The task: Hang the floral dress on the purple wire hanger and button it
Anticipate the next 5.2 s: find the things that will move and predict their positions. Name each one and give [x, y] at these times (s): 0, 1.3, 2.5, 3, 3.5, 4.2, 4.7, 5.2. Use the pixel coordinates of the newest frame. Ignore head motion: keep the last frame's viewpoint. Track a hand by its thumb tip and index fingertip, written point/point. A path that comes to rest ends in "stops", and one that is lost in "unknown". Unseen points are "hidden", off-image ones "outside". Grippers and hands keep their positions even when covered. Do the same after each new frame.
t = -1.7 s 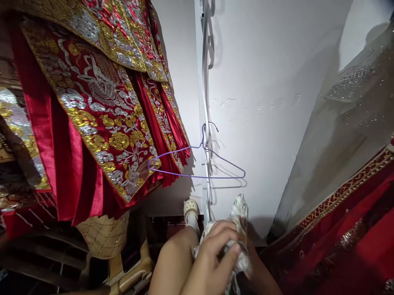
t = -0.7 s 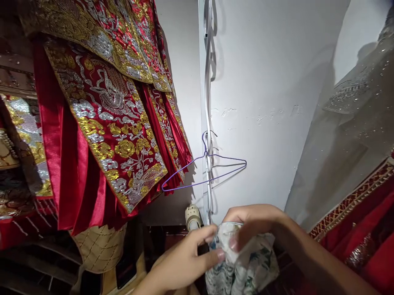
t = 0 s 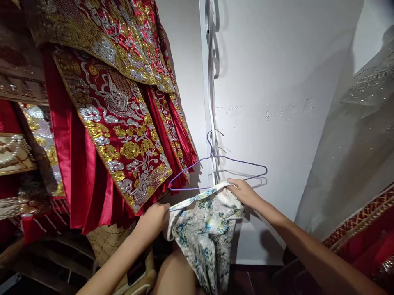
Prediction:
white and blue floral dress: [206, 229] [241, 225] [177, 271] [225, 215] [214, 223] [212, 224] [228, 222] [225, 222]
purple wire hanger: [215, 170] [218, 158] [170, 231] [235, 154] [218, 173] stops
left hand: [168, 213]/[169, 218] [178, 168]/[179, 173] [184, 167]/[196, 190] [169, 198]/[198, 196] [210, 249]/[199, 232] [208, 261]/[187, 243] [229, 262]/[231, 274] [223, 240]/[223, 227]
right hand: [227, 185]/[229, 192] [269, 169]/[268, 181] [224, 249]/[217, 191] [252, 181]/[255, 155] [239, 245]/[235, 229] [229, 257]/[234, 276] [224, 243]/[229, 256] [228, 175]/[230, 180]

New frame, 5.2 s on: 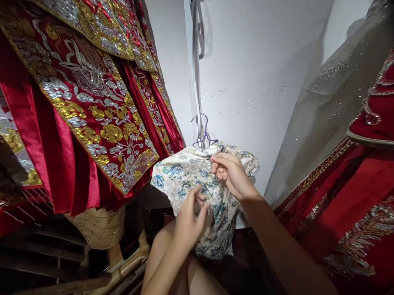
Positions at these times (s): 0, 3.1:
white and blue floral dress: [208, 193] [197, 210]
purple wire hanger: [204, 143] [205, 156]
left hand: [207, 209]/[207, 199] [160, 185]/[164, 184]
right hand: [211, 154]/[213, 159] [220, 165]/[230, 172]

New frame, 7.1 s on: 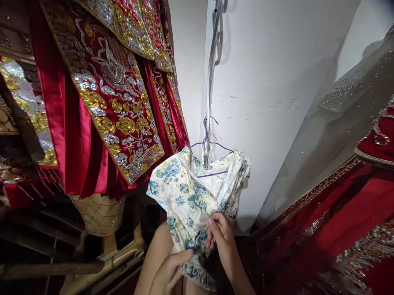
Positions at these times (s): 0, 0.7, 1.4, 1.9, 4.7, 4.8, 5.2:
white and blue floral dress: [198, 209] [198, 207] [210, 199] [207, 200] [223, 243] [214, 232] [191, 224]
left hand: [197, 228]/[197, 220] [182, 228]/[168, 214] [205, 232]/[207, 241] [205, 165]/[209, 160] [186, 240]/[173, 244] [172, 225]/[165, 230] [171, 214]/[167, 220]
right hand: [208, 219]/[209, 225] [211, 218]/[212, 234] [205, 159]/[205, 167] [213, 162]/[212, 168] [228, 219]/[231, 226] [224, 189]/[217, 193] [213, 171]/[209, 173]

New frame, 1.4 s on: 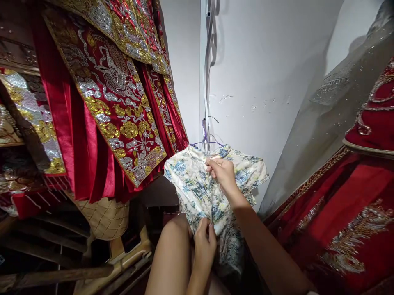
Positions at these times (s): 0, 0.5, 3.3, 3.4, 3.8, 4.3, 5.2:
white and blue floral dress: [214, 195] [212, 196] [229, 234] [220, 225] [198, 219] [211, 209] [217, 210]
purple wire hanger: [207, 145] [207, 145] [207, 145] [207, 145] [207, 145] [207, 145] [225, 152]
left hand: [211, 226]/[213, 235] [208, 163]/[211, 158] [194, 235]/[182, 240] [179, 222]/[173, 227] [180, 210]/[176, 217] [163, 198]/[171, 191] [185, 156]/[188, 157]
right hand: [207, 157]/[207, 165] [215, 160]/[215, 165] [233, 211]/[236, 218] [227, 184]/[220, 188] [215, 168]/[211, 171] [232, 171]/[234, 179] [235, 171]/[246, 176]

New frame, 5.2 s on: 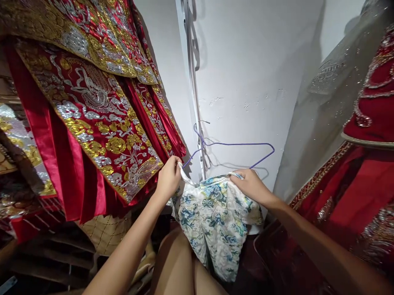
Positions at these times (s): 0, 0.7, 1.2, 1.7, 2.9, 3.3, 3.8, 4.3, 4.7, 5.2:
white and blue floral dress: [214, 220] [213, 220] [223, 208] [221, 217] [208, 213] [212, 211] [200, 208] [207, 202] [210, 201] [211, 205]
purple wire hanger: [215, 157] [216, 160] [198, 154] [202, 154] [217, 158] [197, 160] stops
left hand: [178, 165]/[181, 165] [180, 166]/[182, 162] [168, 162]/[169, 159] [162, 181]/[165, 184] unknown
right hand: [232, 176]/[243, 181] [230, 183]/[221, 178] [246, 163]/[251, 169] [242, 155]/[236, 160] [232, 179]/[234, 151] [219, 187]/[209, 163] [211, 228]/[213, 241] [208, 233]/[212, 249] [211, 170]/[216, 176] [210, 168]/[210, 176]

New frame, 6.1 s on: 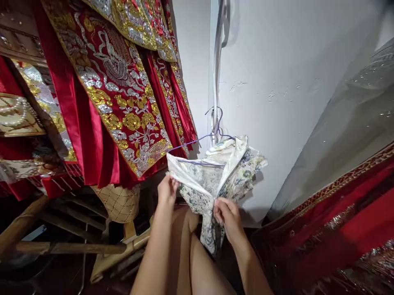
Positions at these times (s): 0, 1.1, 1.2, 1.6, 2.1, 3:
white and blue floral dress: [212, 187] [232, 223] [221, 216] [199, 203] [213, 199] [246, 203]
purple wire hanger: [209, 147] [209, 147] [209, 147] [209, 147] [229, 151] [220, 139]
left hand: [175, 170]/[172, 177] [218, 215]/[215, 225] [199, 210]/[193, 220] [168, 188]/[168, 195] [186, 152]/[193, 147] [194, 152]/[197, 145]
right hand: [217, 203]/[220, 215] [234, 191]/[229, 182] [234, 167]/[230, 160] [225, 164]/[222, 168] [241, 180]/[233, 175] unknown

